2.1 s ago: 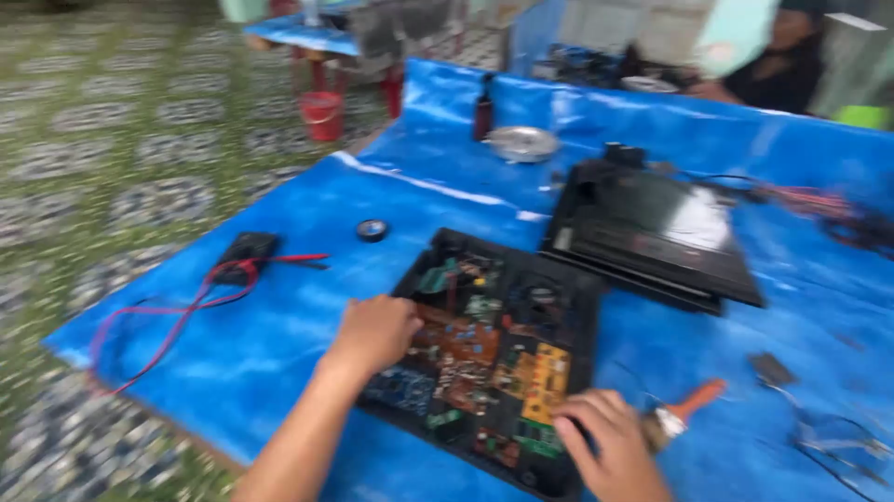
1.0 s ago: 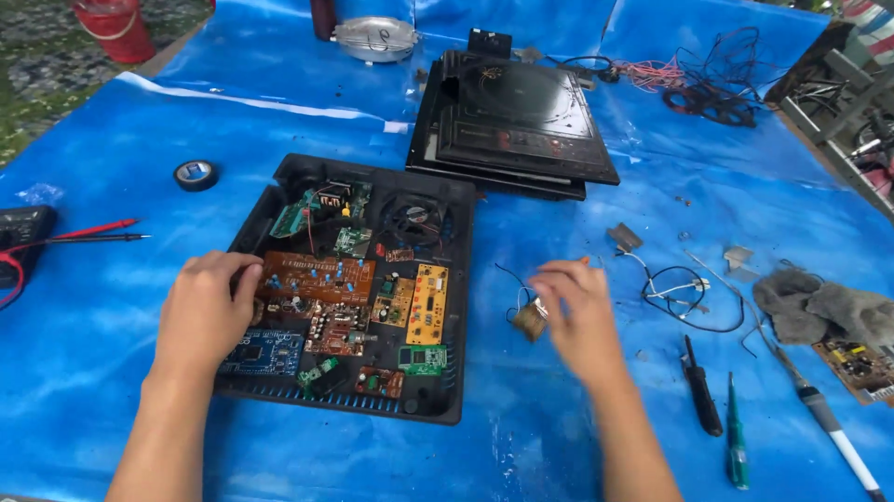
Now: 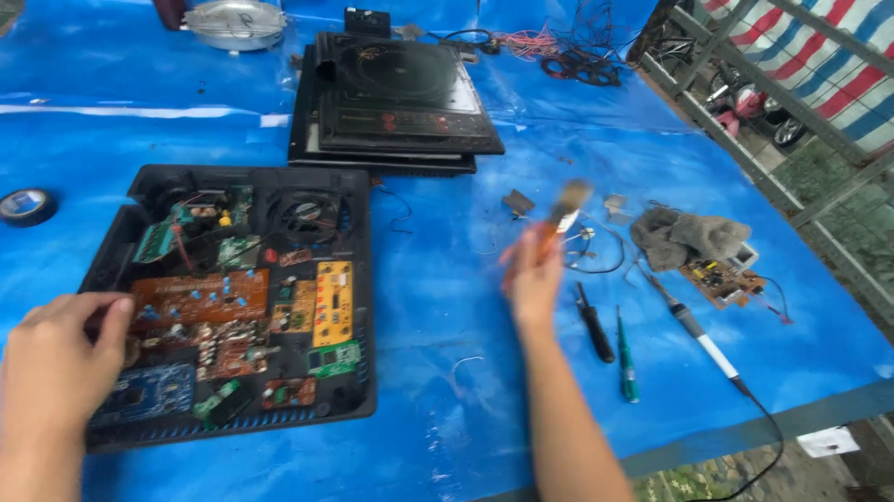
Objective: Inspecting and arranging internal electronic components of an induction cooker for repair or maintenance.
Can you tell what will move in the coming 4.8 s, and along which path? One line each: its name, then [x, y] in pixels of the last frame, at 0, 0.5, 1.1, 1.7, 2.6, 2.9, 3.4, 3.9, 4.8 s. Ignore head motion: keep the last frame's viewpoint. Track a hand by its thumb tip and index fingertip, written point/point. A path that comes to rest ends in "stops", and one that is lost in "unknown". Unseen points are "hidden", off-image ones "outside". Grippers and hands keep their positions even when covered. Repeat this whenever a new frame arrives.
open black cooker base with circuit boards: [237, 304] [207, 308] [232, 302] [169, 318] [146, 323] [139, 325] [131, 311] [130, 307] [154, 321]
orange-handled paintbrush: [556, 227] [479, 234] [538, 251] [552, 270] stops
black cooker top cover: [405, 95] [405, 95] [405, 95] [405, 95] [436, 77] [544, 31] [471, 304] [439, 310] [413, 285]
left hand: [123, 305]/[121, 303] [110, 312]/[112, 312] [70, 297]/[67, 287] outside outside outside outside outside [10, 333]/outside
right hand: [531, 233]/[526, 239] [502, 261]/[511, 233] [547, 279]/[546, 264] [284, 331]/[318, 343] [524, 60]/[523, 72] outside/[673, 59] [465, 450]/[463, 345] [341, 481]/[326, 438] [424, 171]/[431, 130]

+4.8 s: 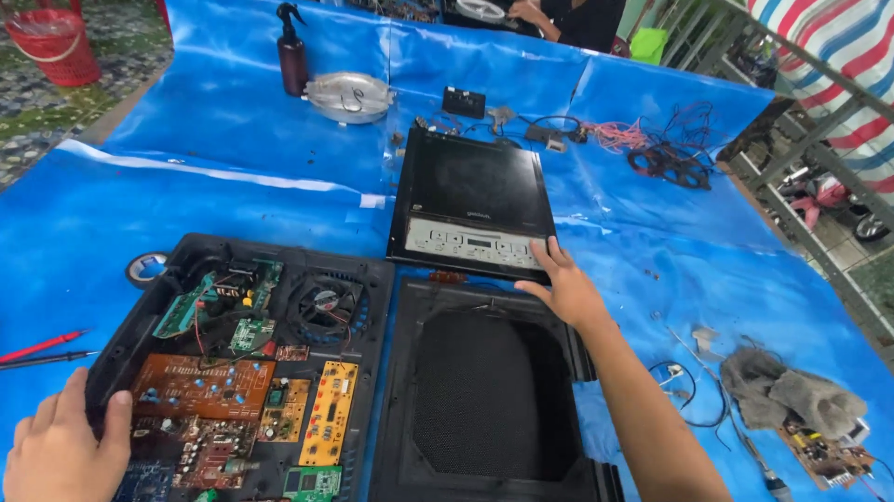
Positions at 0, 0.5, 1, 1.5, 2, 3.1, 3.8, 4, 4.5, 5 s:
open black cooker base with circuit boards: [237, 383] [236, 387] [244, 377] [244, 377] [244, 377] [231, 412] [243, 423] [245, 420] [245, 427] [246, 417]
cooker lid with silver control panel: [475, 202] [474, 196] [477, 194] [493, 162] [477, 186] [474, 211] stops
left hand: [126, 396]/[78, 371] [120, 401]/[75, 372] [198, 311]/[162, 268] [290, 342]/[293, 316] [31, 461]/[35, 430] [41, 474]/[44, 452] [44, 495]/[56, 468] [44, 496]/[61, 465] outside/[55, 479] outside/[52, 487]
right hand: [519, 285]/[530, 243] [524, 277]/[530, 237] [531, 274]/[537, 234] [558, 214]/[561, 189] [539, 251]/[545, 218] [458, 483]/[453, 408] outside/[468, 475] outside/[464, 472] outside/[412, 476] outside

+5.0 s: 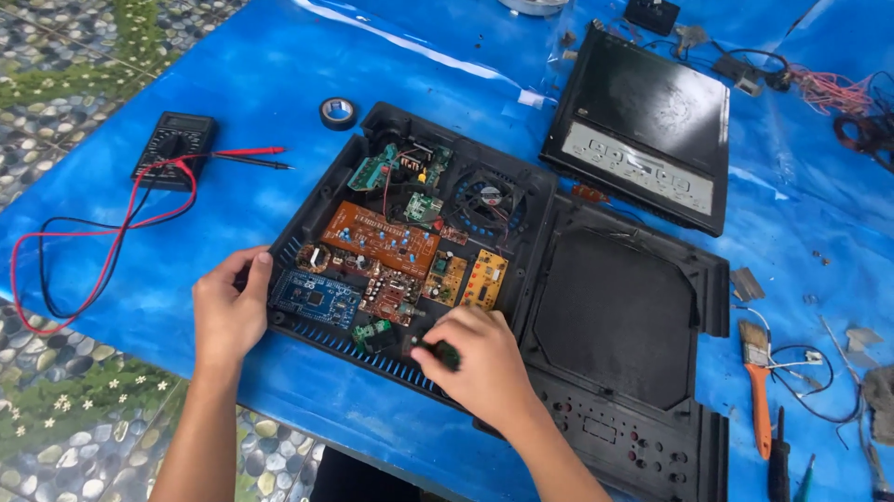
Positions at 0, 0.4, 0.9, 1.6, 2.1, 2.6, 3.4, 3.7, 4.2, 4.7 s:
open black cooker base with circuit boards: [405, 251] [400, 254] [407, 257] [407, 257] [407, 253] [428, 267] stops
small brown circuit board: [440, 354] [624, 330] [596, 321] [634, 336] [665, 344] [684, 327] stops
small flat green circuit board: [465, 336] [465, 336] [465, 336] [465, 336] [465, 336] [465, 336] [477, 366] [628, 323] [698, 345] [660, 323]
green circuit board with black block: [374, 336] [374, 336] [374, 336] [374, 336] [374, 336] [374, 336] [374, 336] [374, 336] [391, 345] hidden
right hand: [415, 353]/[424, 344] [648, 325]/[647, 312] [583, 316]/[596, 309] [625, 331]/[633, 328] [638, 349]/[669, 335] [670, 343]/[695, 324] [496, 365]/[496, 371] [644, 319]/[647, 308] [724, 350]/[713, 342] [683, 350]/[679, 346]

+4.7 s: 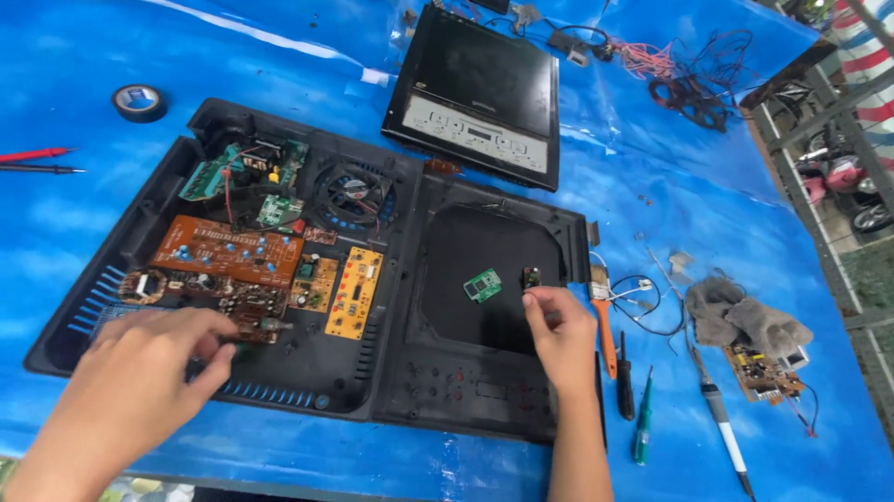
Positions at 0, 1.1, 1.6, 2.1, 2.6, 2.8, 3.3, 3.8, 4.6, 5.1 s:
green circuit board with black block: hidden hidden hidden [477, 305] [496, 303] [514, 304] [518, 317] [514, 321] [505, 311] [506, 319]
left hand: [227, 357]/[225, 335] [255, 342]/[234, 364] [461, 335]/[458, 313] [485, 335]/[486, 297] [489, 326]/[489, 291] [491, 323]/[492, 285] [487, 310]/[485, 301] [480, 312]/[478, 304] [491, 333]/[504, 292] [483, 325]/[503, 305]

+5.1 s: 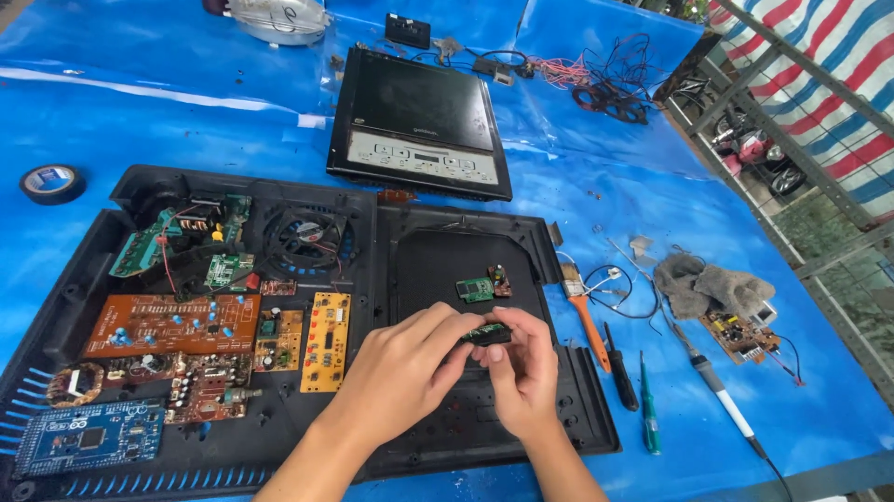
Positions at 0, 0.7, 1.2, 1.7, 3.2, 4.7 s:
left hand: [463, 346]/[479, 320] [464, 339]/[479, 296] [464, 347]/[471, 313] [469, 342]/[474, 311] [468, 351]/[477, 334] [481, 351]/[492, 313]
right hand: [495, 346]/[497, 312] [491, 346]/[501, 307] [482, 348]/[488, 304] [473, 342]/[481, 304] [484, 358]/[490, 320] [517, 335]/[513, 306]

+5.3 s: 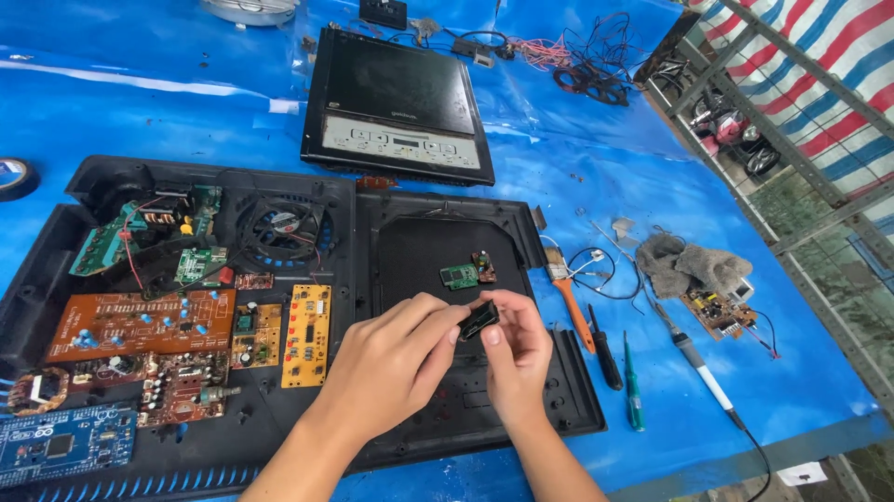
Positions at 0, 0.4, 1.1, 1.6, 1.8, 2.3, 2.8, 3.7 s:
green circuit board with black block: [478, 319] [475, 316] [469, 316] [463, 319] [464, 320] [465, 317] [469, 317] [705, 409]
left hand: [450, 331]/[464, 310] [464, 335]/[466, 312] [300, 320]/[438, 298] outside/[313, 316] outside/[311, 334] outside/[312, 362] outside/[319, 364] [361, 471]/[375, 426]
right hand: [489, 328]/[485, 296] [480, 333]/[477, 289] [466, 328]/[479, 292] [465, 337]/[473, 295] [468, 335]/[478, 295] [468, 333]/[479, 293] [471, 332]/[479, 293] [703, 451]/[762, 407]

